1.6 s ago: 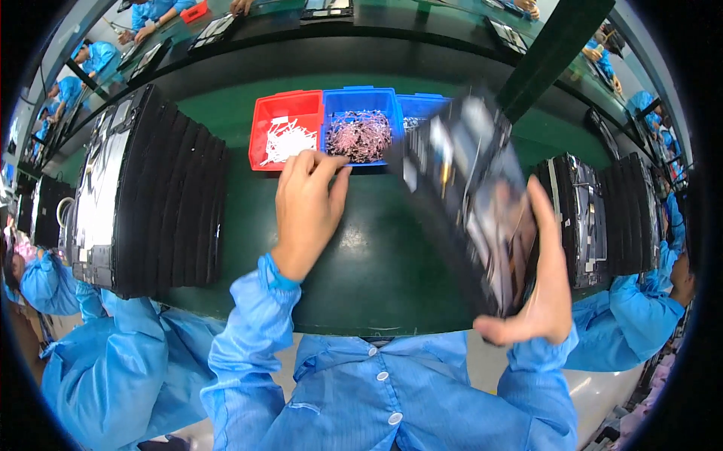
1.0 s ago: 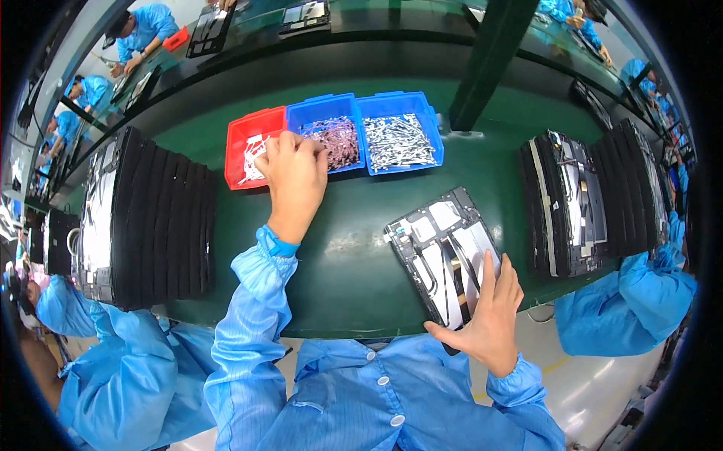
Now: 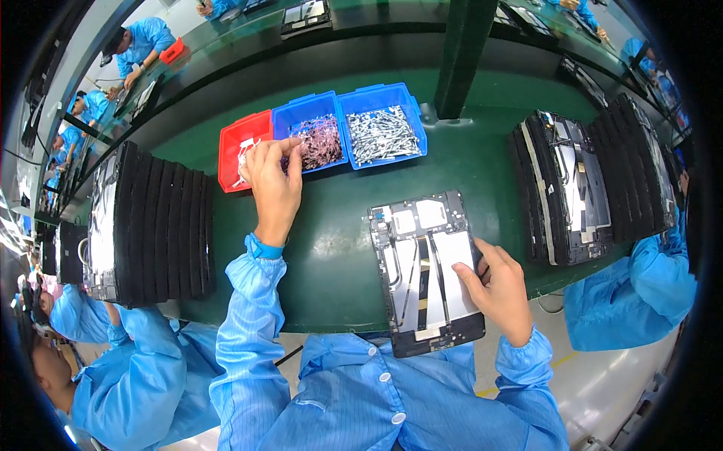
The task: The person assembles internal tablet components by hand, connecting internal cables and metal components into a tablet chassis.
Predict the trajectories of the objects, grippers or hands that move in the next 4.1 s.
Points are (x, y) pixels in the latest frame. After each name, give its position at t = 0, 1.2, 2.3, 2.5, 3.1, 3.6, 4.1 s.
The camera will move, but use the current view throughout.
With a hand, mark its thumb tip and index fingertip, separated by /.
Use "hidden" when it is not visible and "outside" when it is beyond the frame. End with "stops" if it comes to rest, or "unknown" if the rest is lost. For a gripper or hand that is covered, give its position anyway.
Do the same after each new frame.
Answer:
open tablet chassis on black foam: (426, 272) (417, 277) (406, 277) stops
small black part with pink film: (302, 141) (337, 216) (361, 267) (362, 258) (362, 248) stops
left hand: (300, 149)/(296, 147) (332, 221)/(333, 215) (347, 272)/(348, 265) (351, 267)/(350, 250) (353, 249)/(351, 249) stops
right hand: (460, 269)/(478, 241) (444, 272)/(468, 232) (372, 275)/(373, 268) (376, 265)/(378, 259) (374, 252)/(377, 247) stops

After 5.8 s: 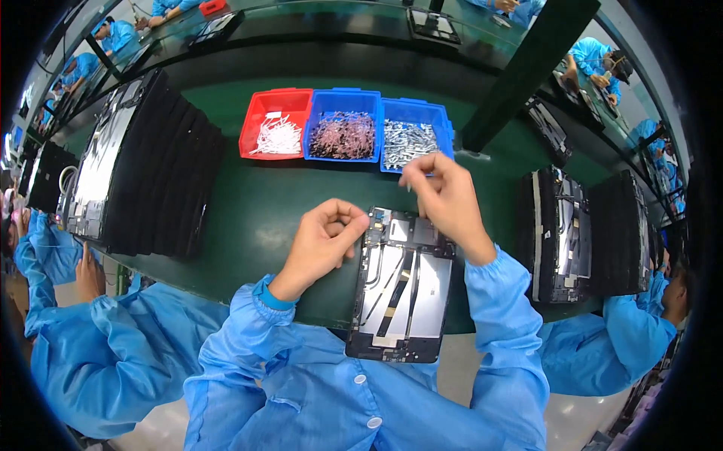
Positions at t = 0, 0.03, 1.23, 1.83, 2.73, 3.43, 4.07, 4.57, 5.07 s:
open tablet chassis on black foam: (403, 284) (403, 284) (403, 284) (403, 284) (393, 295) (348, 210) (351, 211) (355, 213) (356, 215)
thin silver metal strip: (406, 192) (402, 199) (380, 246) (378, 247) (422, 257) (381, 272) (379, 277) (383, 279) (385, 280)
left hand: (368, 226)/(365, 224) (371, 224)/(368, 221) (367, 273)/(387, 260) (373, 238)/(375, 244) (388, 279)/(386, 271) (348, 260)/(347, 239) (350, 255)/(342, 217) (354, 257)/(341, 217) (355, 257)/(343, 216)
right hand: (412, 166)/(414, 166) (407, 181)/(406, 180) (390, 242)/(386, 250) (390, 254)/(393, 249) (425, 258)/(428, 256) (387, 269)/(389, 267) (383, 279)/(387, 274) (387, 277)/(397, 280) (392, 266)/(389, 260)

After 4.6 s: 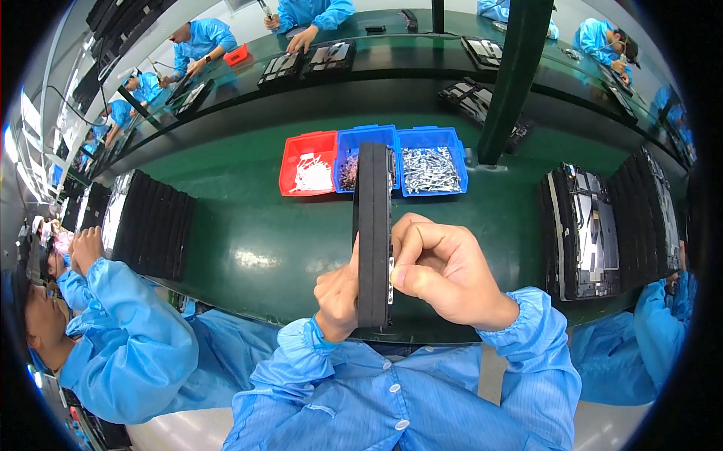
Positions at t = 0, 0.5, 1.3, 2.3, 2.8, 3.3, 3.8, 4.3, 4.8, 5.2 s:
open tablet chassis on black foam: (375, 233) (376, 235) (377, 245) (600, 219) stops
open tablet chassis on black foam: (480, 109) (480, 109) (480, 109) (480, 109) (480, 109) (398, 104) (357, 64) (456, 278) (461, 286) (430, 296)
left hand: (381, 273)/(364, 238) (382, 272)/(365, 237) (361, 284)/(360, 264) (396, 263)/(388, 245) (394, 247)/(388, 250) (399, 251)/(394, 254) (382, 234)/(378, 235) (354, 178)/(349, 170) (358, 172)/(350, 169) (346, 173)/(343, 169)
right hand: (394, 279)/(402, 281) (398, 270)/(397, 266) (470, 291)/(488, 245) (644, 286)/(642, 280) (436, 108)/(458, 83) (436, 134)/(456, 91) (401, 96)/(443, 47) (467, 355)/(518, 267) (464, 341)/(517, 288) (475, 292)/(497, 256)

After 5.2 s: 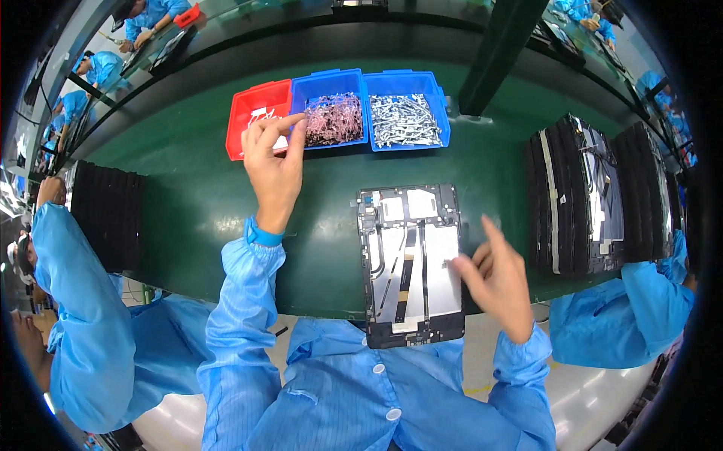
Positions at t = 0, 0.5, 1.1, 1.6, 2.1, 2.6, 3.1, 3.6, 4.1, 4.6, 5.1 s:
small black part with pink film: (305, 116) (371, 237) (376, 250) (366, 242) (365, 243) (365, 244) (365, 244) hidden hidden hidden hidden
thin silver metal strip: hidden hidden hidden hidden hidden hidden hidden hidden hidden (384, 187) (376, 234)
left hand: (305, 128)/(302, 124) (362, 244)/(364, 234) (366, 255)/(367, 246) (352, 247)/(350, 235) (356, 246)/(353, 245) (355, 247)/(352, 246) (354, 249)/(350, 246) (362, 245)/(354, 241) (363, 239)/(355, 238) (365, 215)/(368, 212) (365, 224)/(370, 231)
right hand: (461, 260)/(484, 219) (438, 209)/(438, 191) (386, 262)/(386, 247) (379, 248)/(377, 240) (378, 253)/(378, 244) (376, 252)/(377, 245) (376, 252)/(377, 245) (387, 246)/(391, 240) (396, 126)/(399, 120) (404, 187)/(405, 187) (389, 238)/(390, 229)

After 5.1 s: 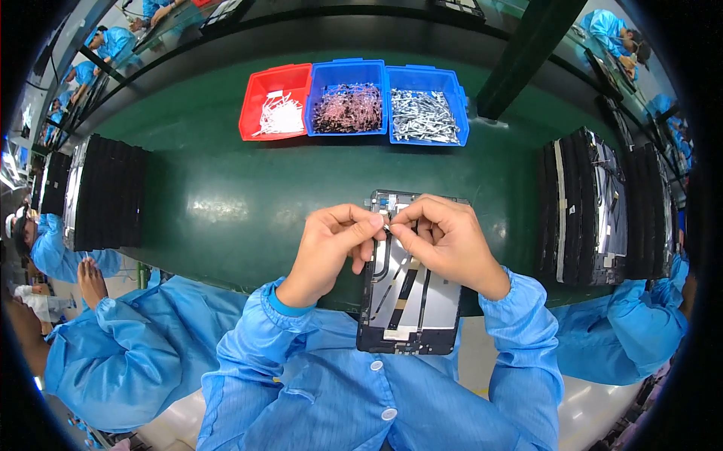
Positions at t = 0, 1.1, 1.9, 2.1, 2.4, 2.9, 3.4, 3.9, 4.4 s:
open tablet chassis on black foam: (413, 274) (412, 274) (350, 175) (348, 181) (352, 183) (355, 187) (360, 193) (362, 195) (378, 201)
thin silver metal strip: (386, 228) (454, 237) (408, 265) (393, 253) (393, 254) (396, 259) (400, 263) (403, 267) (411, 262)
left hand: (376, 216)/(379, 224) (373, 275)/(357, 235) (364, 241)/(352, 216) (371, 242)/(356, 214) (370, 241)/(349, 206) (375, 243)/(350, 202) (372, 241)/(352, 202) (375, 241)/(353, 203) (383, 258)/(363, 212)
right hand: (400, 232)/(401, 223) (455, 237)/(455, 238) (419, 253)/(416, 256) (400, 244)/(397, 241) (399, 246)/(397, 243) (401, 249)/(402, 247) (405, 254)/(407, 253) (407, 248)/(407, 240) (413, 310)/(425, 243)

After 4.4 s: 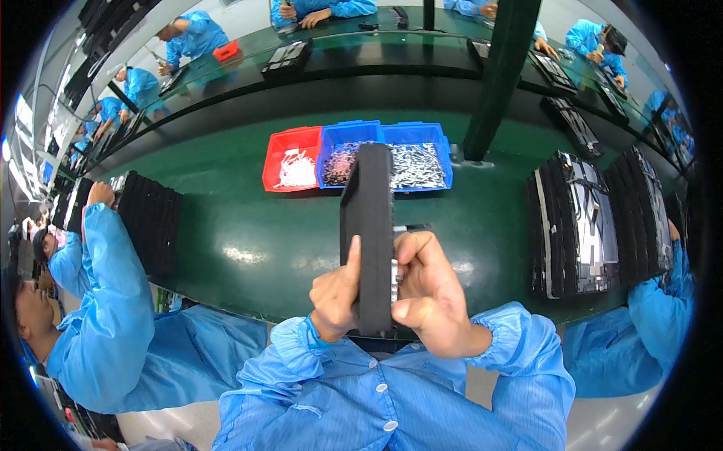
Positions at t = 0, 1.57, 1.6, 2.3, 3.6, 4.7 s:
open tablet chassis on black foam: (371, 237) (593, 205) (597, 204) (593, 210) stops
open tablet chassis on black foam: (572, 126) (572, 126) (572, 126) (572, 126) (524, 106) (450, 285)
left hand: (378, 286)/(357, 245) (386, 267)/(388, 253) (384, 266)/(385, 252) (369, 260)/(371, 250) (365, 249)/(366, 242) (334, 173)/(332, 169)
right hand: (389, 310)/(395, 258) (577, 268)/(603, 232) (575, 270)/(601, 233) (518, 144)/(530, 140) (508, 115)/(520, 133) (425, 356)/(411, 360)

